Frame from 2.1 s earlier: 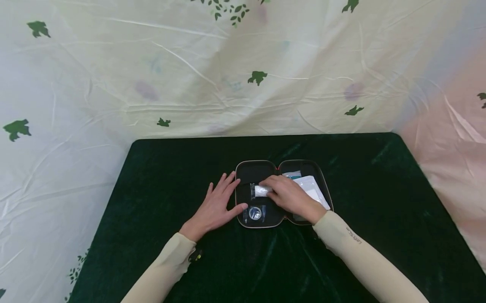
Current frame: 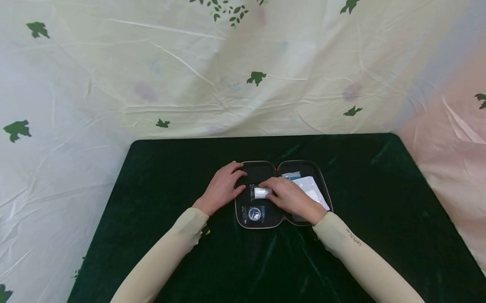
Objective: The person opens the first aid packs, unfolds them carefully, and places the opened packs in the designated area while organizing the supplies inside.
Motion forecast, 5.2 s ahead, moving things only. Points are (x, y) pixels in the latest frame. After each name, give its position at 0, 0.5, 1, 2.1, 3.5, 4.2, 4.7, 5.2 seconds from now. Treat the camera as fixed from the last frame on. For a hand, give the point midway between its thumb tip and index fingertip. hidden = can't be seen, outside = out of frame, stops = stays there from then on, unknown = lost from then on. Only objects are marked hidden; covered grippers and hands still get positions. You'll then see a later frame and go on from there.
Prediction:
wrapped white bandage roll: (260, 193) (261, 193) (261, 192) (262, 193) (261, 199) (262, 200) (263, 203) (263, 207)
left hand: (247, 180) (249, 183) (255, 202) (254, 204) (255, 203) (254, 208) (257, 214) (258, 212)
right hand: (263, 191) (263, 191) (263, 190) (264, 189) (266, 212) (264, 208) (266, 213) (267, 215)

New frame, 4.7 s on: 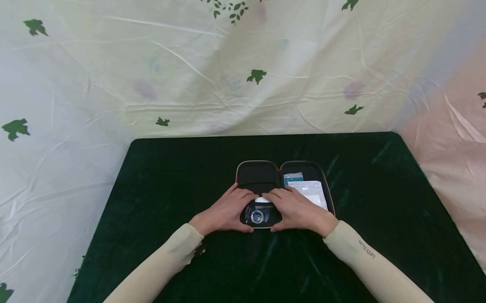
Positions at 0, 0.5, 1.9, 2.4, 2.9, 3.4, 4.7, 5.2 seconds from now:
wrapped white bandage roll: (263, 202) (264, 206) (268, 206) (269, 208) (269, 213) stops
left hand: (257, 213) (258, 211) (263, 210) (256, 215) (256, 214) (255, 209) (245, 197) (244, 198)
right hand: (266, 212) (267, 214) (270, 211) (271, 213) (270, 216) (269, 211) (304, 196) (304, 201)

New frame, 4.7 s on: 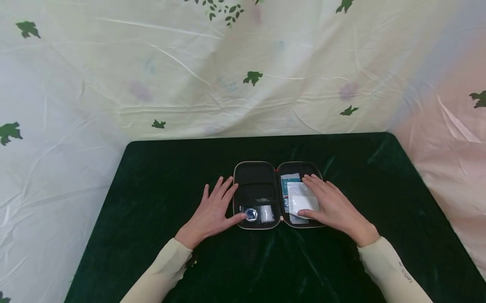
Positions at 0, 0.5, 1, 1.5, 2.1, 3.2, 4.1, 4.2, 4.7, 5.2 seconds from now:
flat white gauze packet: (302, 198) (303, 200) (303, 199) (299, 195) (289, 188) (259, 198) (258, 196) (258, 196) (256, 190) (255, 184)
right hand: (301, 196) (302, 202) (301, 205) (296, 204) (287, 198) (258, 212) (256, 210) (256, 209) (258, 205) (256, 198)

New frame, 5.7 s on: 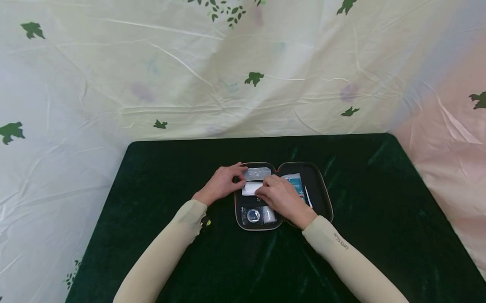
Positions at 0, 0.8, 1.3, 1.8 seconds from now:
right hand: (257, 195) (259, 193) (269, 189) (296, 185)

